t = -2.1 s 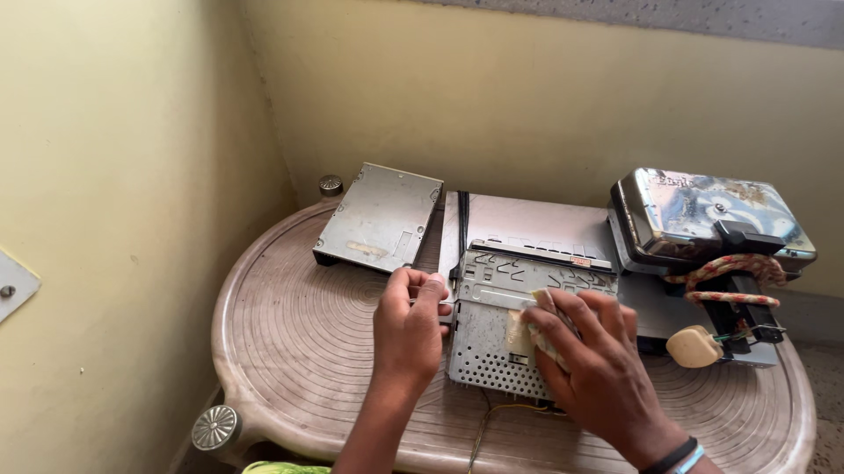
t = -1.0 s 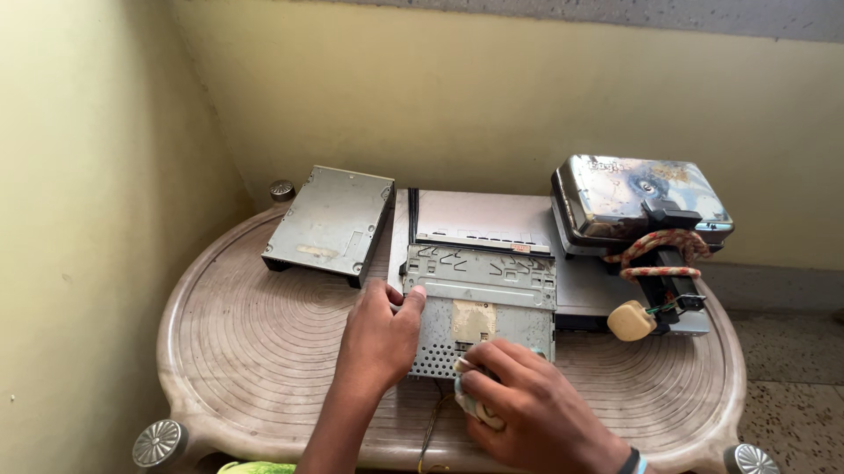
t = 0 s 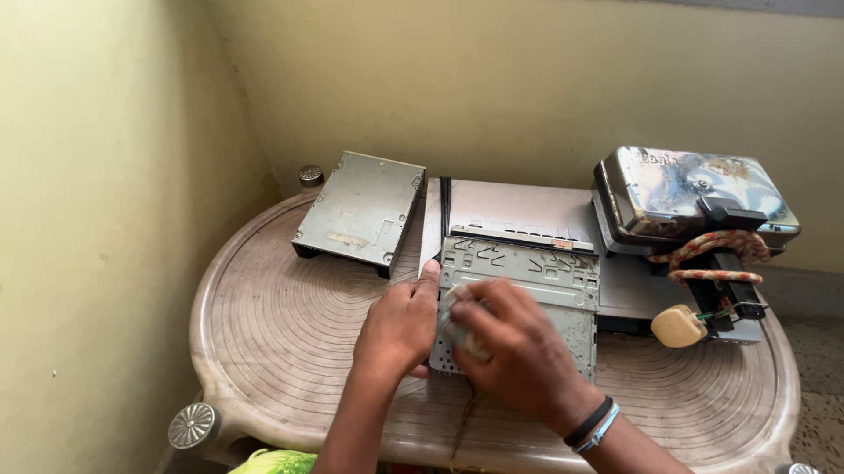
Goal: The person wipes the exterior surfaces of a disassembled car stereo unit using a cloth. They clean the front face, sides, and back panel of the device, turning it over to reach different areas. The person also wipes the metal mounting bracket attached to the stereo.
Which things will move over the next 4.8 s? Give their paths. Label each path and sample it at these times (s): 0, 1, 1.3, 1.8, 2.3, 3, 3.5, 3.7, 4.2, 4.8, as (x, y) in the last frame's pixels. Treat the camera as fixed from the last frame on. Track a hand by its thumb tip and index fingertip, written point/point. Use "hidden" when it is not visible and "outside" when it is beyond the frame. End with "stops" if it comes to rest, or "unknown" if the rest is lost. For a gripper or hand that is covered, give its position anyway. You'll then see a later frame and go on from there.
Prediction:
crumpled pale patterned cloth: (464, 327) (504, 289) (529, 277) (552, 287) (527, 330) (526, 275) (483, 257) (452, 279) (456, 253) (479, 273)
left hand: (429, 265)/(428, 310) (446, 291)/(428, 310) (444, 293)/(423, 305) (447, 294)/(427, 306) (445, 291)/(428, 303) (449, 288)/(430, 302) (425, 264)/(429, 270) (417, 263)/(423, 272) (414, 266)/(424, 280) (423, 263)/(421, 278)
right hand: (448, 349)/(452, 324) (481, 295)/(492, 273) (506, 288)/(516, 261) (531, 286)/(543, 266) (522, 339)/(528, 316) (505, 277)/(514, 256) (469, 262)/(471, 245) (440, 292)/(438, 272) (449, 267)/(437, 238) (479, 281)/(468, 251)

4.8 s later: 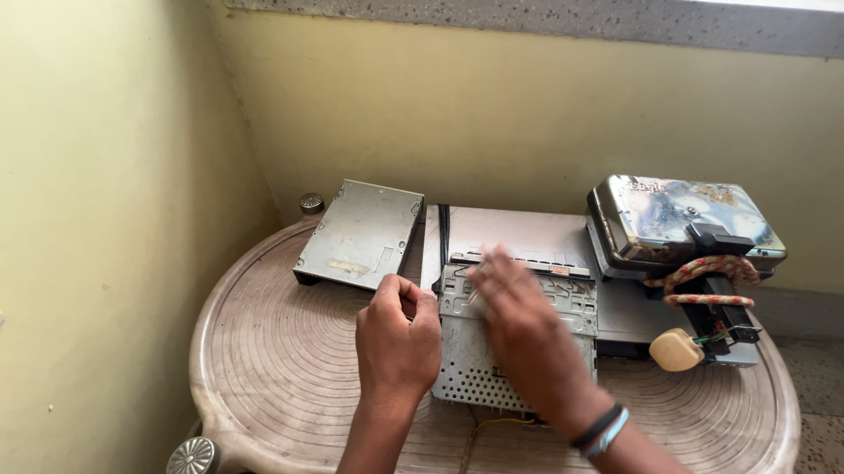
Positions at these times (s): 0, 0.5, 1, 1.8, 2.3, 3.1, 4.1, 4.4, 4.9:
crumpled pale patterned cloth: (480, 298) (455, 314) (489, 304) (451, 284) (456, 296) (469, 271) (536, 301) (479, 334) (462, 317)
left hand: (425, 289)/(423, 303) (430, 295)/(426, 308) (435, 295)/(427, 303) (425, 281)/(423, 295) (425, 281)/(420, 298) (446, 321)/(430, 315) (449, 319)/(432, 322) (447, 321)/(430, 319) (434, 303)/(431, 316)
right hand: (479, 305)/(468, 276) (467, 342)/(448, 309) (477, 310)/(504, 285) (448, 302)/(443, 280) (472, 308)/(454, 285) (472, 276)/(464, 258) (533, 314)/(542, 291) (491, 355)/(469, 328) (472, 334)/(456, 312)

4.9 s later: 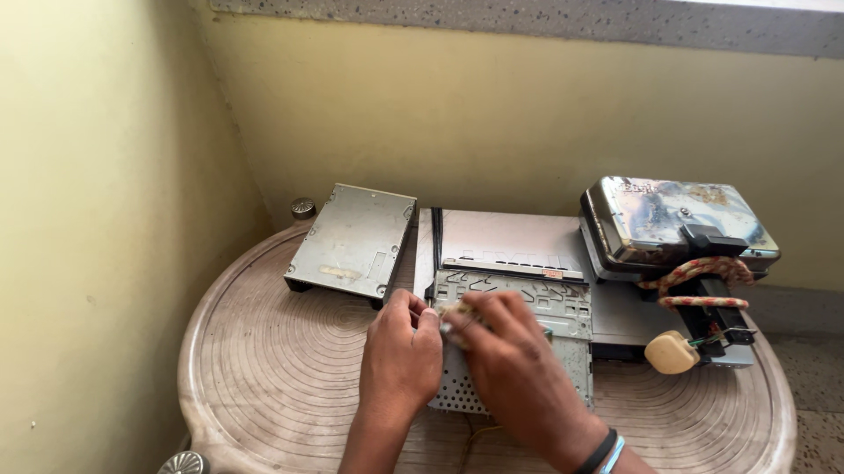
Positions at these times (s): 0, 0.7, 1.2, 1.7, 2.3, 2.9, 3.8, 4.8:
crumpled pale patterned cloth: (458, 323) (480, 323) (573, 319) (584, 363) (550, 348) (480, 368) (553, 356) (565, 395)
left hand: (429, 309)/(426, 321) (433, 314)/(427, 323) (434, 321)/(426, 322) stops
right hand: (468, 340)/(451, 317) (479, 332)/(472, 308) (576, 328)/(574, 320) (578, 367)/(584, 360) (554, 364)/(551, 343) (462, 392)/(460, 374) (542, 382)/(532, 339) (549, 392)/(560, 379)

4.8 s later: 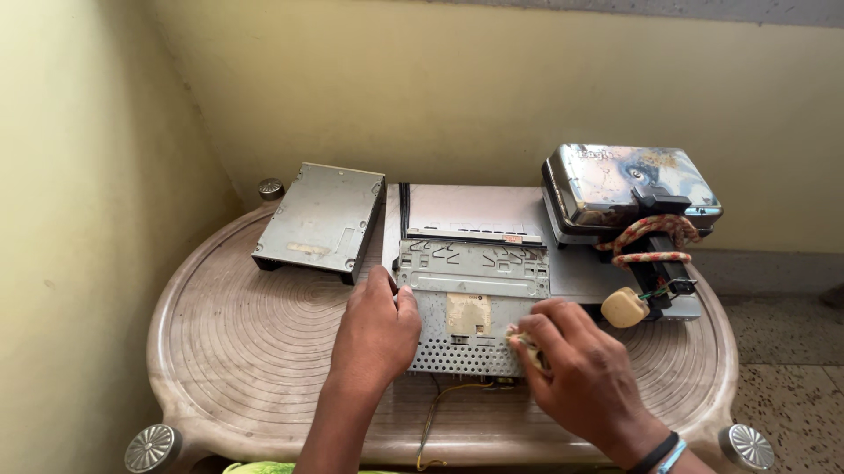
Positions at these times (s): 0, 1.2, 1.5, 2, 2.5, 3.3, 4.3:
crumpled pale patterned cloth: (526, 348) (503, 368) (515, 360) (535, 371) (518, 367) (455, 362) (447, 335)
left hand: (405, 288)/(389, 288) (453, 360)/(373, 281) (441, 359)/(374, 282) (468, 356)/(381, 289) (454, 380)/(372, 280) (424, 387)/(374, 285) (437, 345)/(389, 295)
right hand: (512, 346)/(522, 334) (490, 369)/(499, 357) (504, 351)/(512, 345) (521, 374)/(525, 358) (504, 371)/(512, 359) (442, 362)/(449, 351) (439, 335)/(446, 322)

